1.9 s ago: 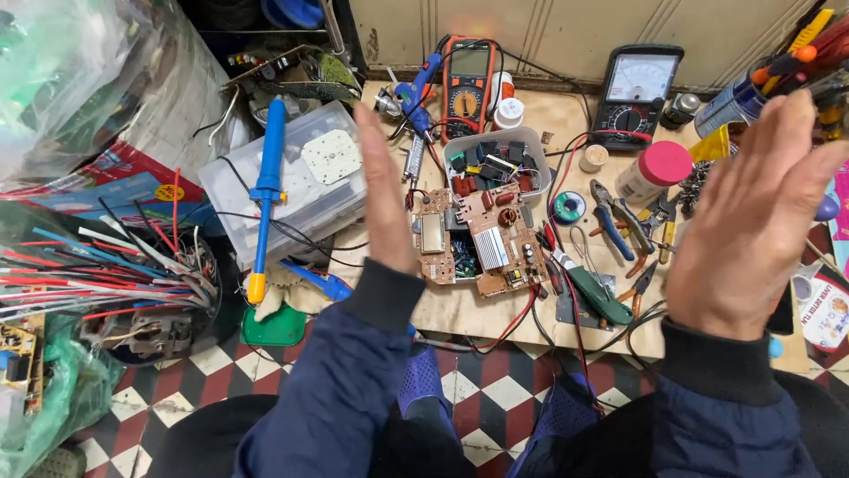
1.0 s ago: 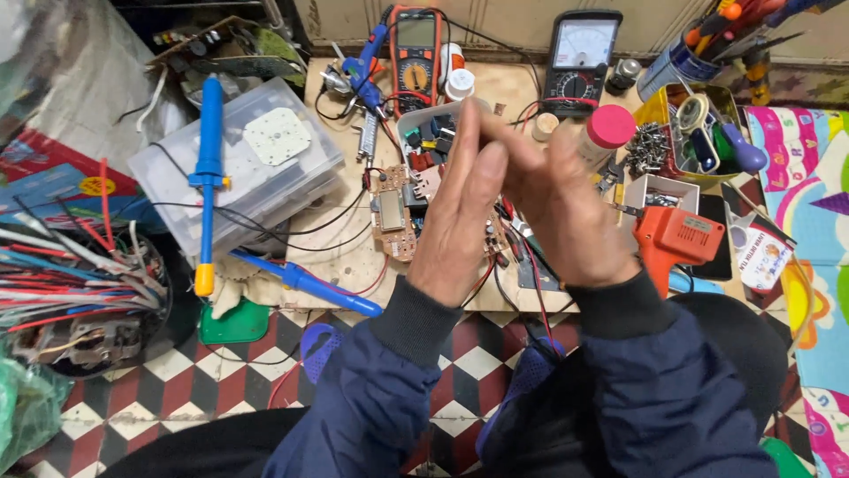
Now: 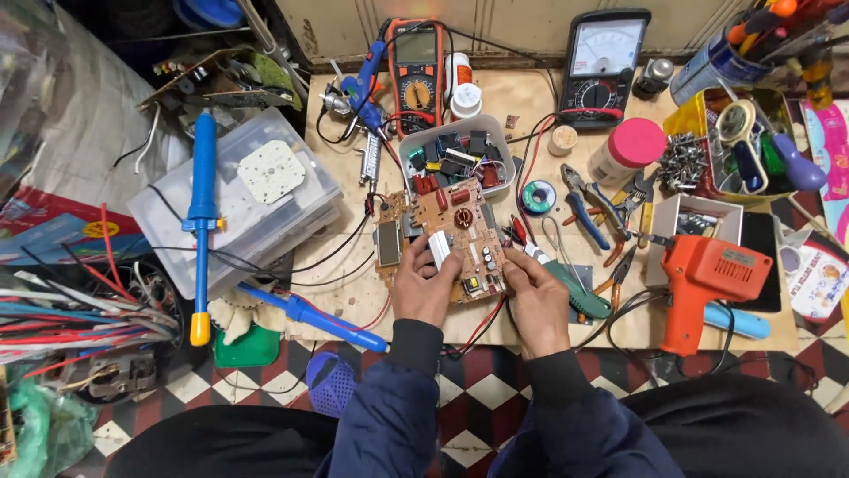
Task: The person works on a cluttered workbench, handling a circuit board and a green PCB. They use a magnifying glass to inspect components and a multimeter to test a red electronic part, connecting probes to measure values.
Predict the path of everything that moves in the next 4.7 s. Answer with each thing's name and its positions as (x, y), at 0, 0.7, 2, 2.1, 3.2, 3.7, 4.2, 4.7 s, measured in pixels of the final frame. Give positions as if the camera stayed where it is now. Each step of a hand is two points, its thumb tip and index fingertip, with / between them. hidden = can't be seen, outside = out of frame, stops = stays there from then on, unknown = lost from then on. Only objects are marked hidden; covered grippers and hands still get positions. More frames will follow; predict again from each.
brown circuit board with heatsink: (460, 242) (426, 279) (406, 276) (407, 275) (342, 269) (252, 303) (321, 287) (334, 294)
green PCB with display and ribbon cable: (390, 239) (390, 239) (385, 244) (385, 242) (413, 213) (429, 208) (467, 266) (502, 258)
left hand: (465, 257)/(426, 240) (440, 273)/(409, 258) (398, 274)/(388, 258) (401, 273)/(390, 256) (338, 270)/(311, 253) (243, 281)/(310, 261) (333, 286)/(382, 271) (352, 290)/(400, 278)
right hand: (504, 269)/(503, 249) (468, 294)/(476, 277) (461, 298)/(471, 260) (463, 298)/(471, 260) (458, 276)/(428, 280) (455, 220)/(399, 230) (469, 237)/(452, 233) (494, 234)/(473, 238)

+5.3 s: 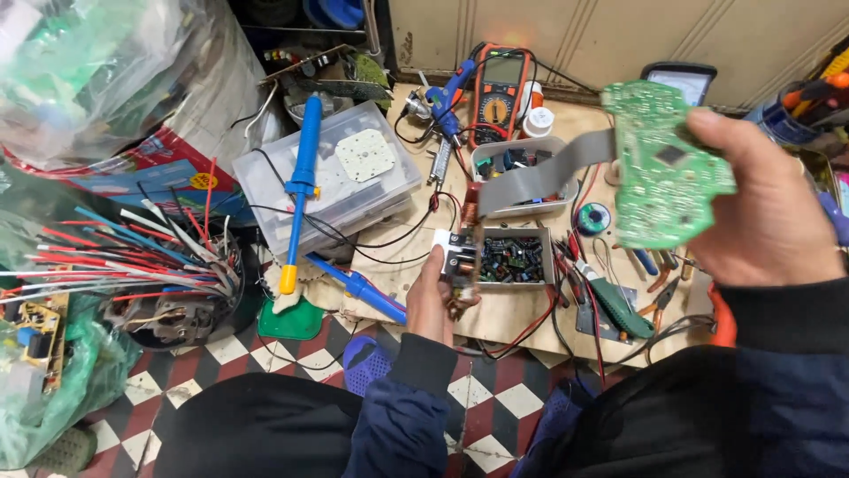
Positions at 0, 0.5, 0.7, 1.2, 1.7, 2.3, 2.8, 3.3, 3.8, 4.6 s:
brown circuit board with heatsink: (464, 252) (477, 240) (477, 245) (481, 249) (482, 248) (482, 249) (483, 250) (484, 253) (485, 255) (514, 236)
green PCB with display and ribbon cable: (663, 162) (673, 194) (661, 196) (659, 198) (655, 201) (658, 204) (659, 205) (657, 205) (653, 205) (597, 197)
left hand: (437, 249)/(454, 253) (443, 251)/(431, 233) (456, 256)/(428, 238) (479, 269)/(453, 240) (484, 272)/(452, 243) (486, 273)/(453, 243) (485, 273)/(454, 244) (485, 274)/(454, 248) (487, 275)/(457, 249) (493, 278)/(510, 255)
right hand: (686, 121)/(655, 116) (687, 163)/(679, 158) (673, 165)/(671, 158) (670, 168)/(674, 157) (667, 168)/(658, 162) (670, 170)/(677, 155) (672, 169)/(684, 156) (669, 170)/(679, 156) (667, 171)/(668, 160) (591, 209)/(610, 173)

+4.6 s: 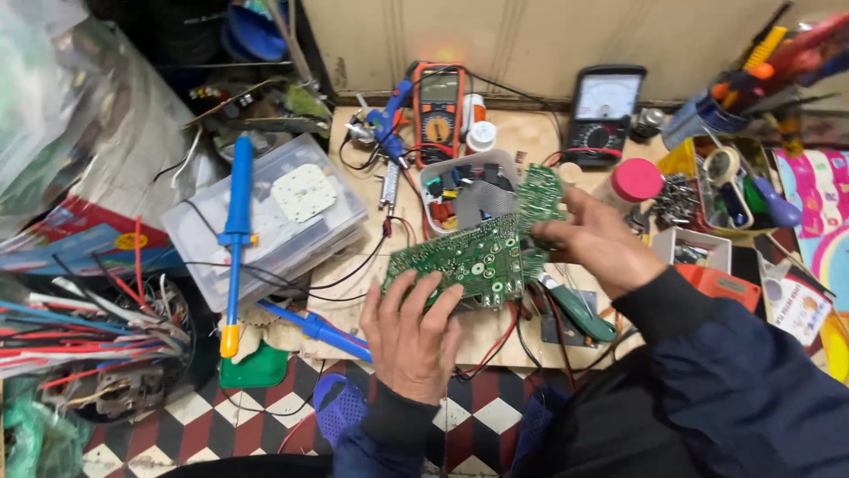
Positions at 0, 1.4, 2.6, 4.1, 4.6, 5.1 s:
brown circuit board with heatsink: (458, 266) (505, 259) (456, 258) (457, 268) (482, 261) (494, 237)
green PCB with display and ribbon cable: (540, 212) (583, 184) (485, 161) (493, 164) stops
left hand: (444, 308)/(453, 289) (480, 291)/(524, 293) (475, 270)/(452, 271) (411, 280)/(401, 268) (430, 247)/(444, 245) (450, 247)/(457, 244)
right hand: (534, 227)/(552, 185) (567, 223)/(560, 186) (487, 152)/(477, 132) (476, 284)/(483, 280) (491, 264)/(494, 270) (511, 224)/(510, 230)

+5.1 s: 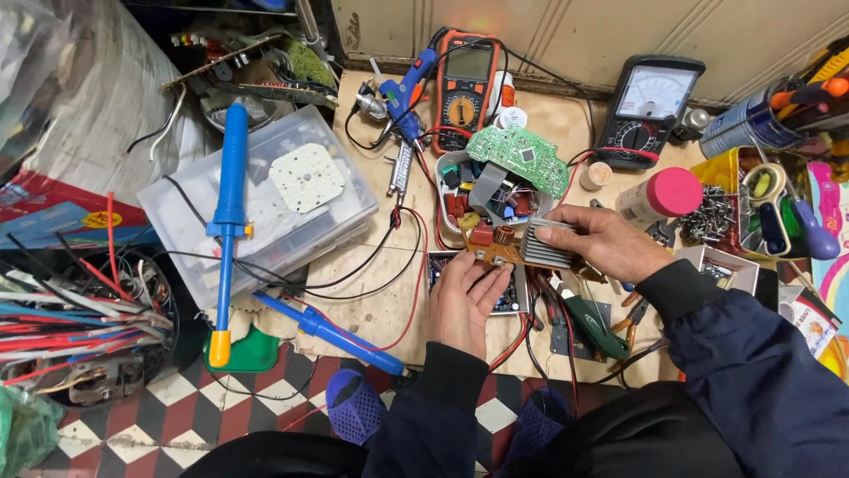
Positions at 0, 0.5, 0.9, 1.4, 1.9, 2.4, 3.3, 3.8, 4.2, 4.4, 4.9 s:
brown circuit board with heatsink: (520, 246) (521, 241) (518, 242) (516, 243) (515, 244) (514, 246) (540, 246) (492, 259) (468, 265) (470, 263) (480, 275)
left hand: (471, 255)/(476, 248) (470, 251)/(477, 247) (468, 253)/(475, 248) (468, 255)/(474, 251) (468, 258)/(473, 252) (467, 257)/(474, 252) (422, 288)/(421, 262) (406, 287)/(406, 272) (426, 301)/(415, 273) (426, 301)/(415, 274) (445, 193)/(444, 195)
right hand: (541, 234)/(537, 238) (536, 227)/(530, 229) (532, 229)/(525, 226) (532, 230)/(523, 223) (532, 232)/(522, 224) (530, 232)/(521, 224) (565, 248)/(564, 243) (511, 272)/(524, 267) (480, 289)/(494, 284) (489, 297)/(489, 275) (590, 242)/(594, 267)

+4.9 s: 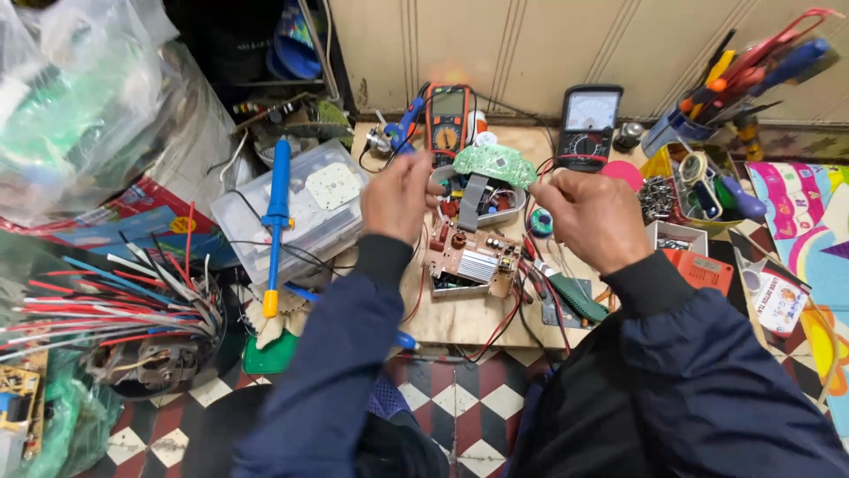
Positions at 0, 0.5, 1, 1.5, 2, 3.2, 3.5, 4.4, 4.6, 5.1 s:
green PCB with display and ribbon cable: (495, 165) (497, 157) (491, 162) (556, 226) (552, 219) stops
small red capacitor: hidden (449, 207) (449, 207) (450, 210) (454, 209) (471, 176) (466, 181) (481, 146) (514, 151) (481, 176)
left hand: (432, 163)/(434, 173) (442, 201)/(444, 201) (441, 201)/(447, 198) (456, 221)/(447, 208) (444, 209)/(444, 206) (475, 189)/(466, 177) (474, 194)/(472, 176) (477, 156)/(480, 137) (500, 150)/(502, 144) (474, 170)/(473, 165)
right hand: (539, 190)/(547, 211) (526, 166)/(523, 153) (509, 173)/(510, 152) (555, 244)/(567, 233) (582, 242)/(589, 239) (501, 267)/(501, 251) (493, 270)/(500, 258) (668, 320)/(652, 324) (666, 318)/(649, 345) (663, 306)/(694, 307)

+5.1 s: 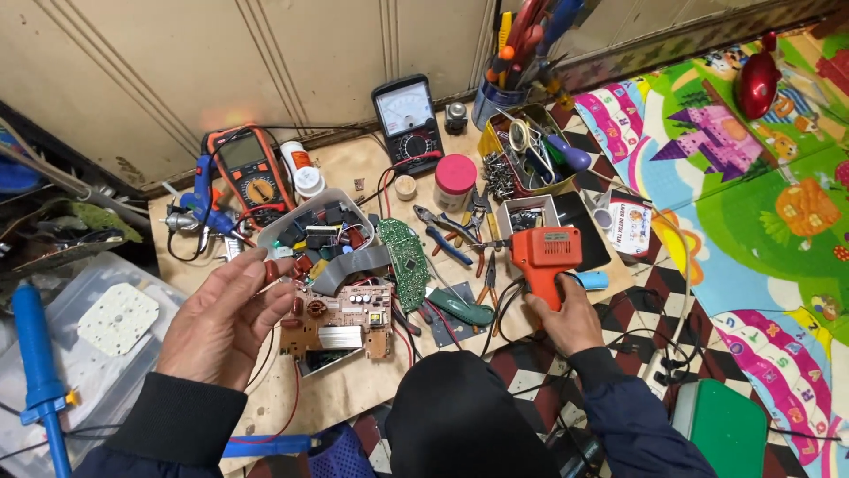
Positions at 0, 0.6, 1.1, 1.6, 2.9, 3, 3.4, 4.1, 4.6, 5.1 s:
small red capacitor: (271, 272) (276, 267) (287, 252) hidden hidden hidden hidden hidden hidden hidden
cream-rimmed magnifying glass: (520, 139) (520, 139) (520, 139) (525, 139) (268, 268) (268, 270) (273, 271) (280, 273) (275, 276) (270, 278)
left hand: (256, 271)/(262, 254) (268, 271)/(274, 248) (288, 260)/(289, 235) (299, 254)/(292, 230) (300, 259)/(290, 229) (292, 254)/(290, 229) (305, 264)/(288, 229) (301, 262)/(289, 228) (308, 273)/(290, 229) (307, 267)/(291, 229)
right hand: (533, 294)/(561, 276) (555, 209)/(553, 207) (559, 193)/(558, 194) (534, 155)/(544, 157) (296, 303)/(277, 288) (297, 303)/(279, 290) (302, 308)/(288, 297) (310, 310)/(300, 288) (305, 313)/(292, 286) (298, 318)/(285, 293)

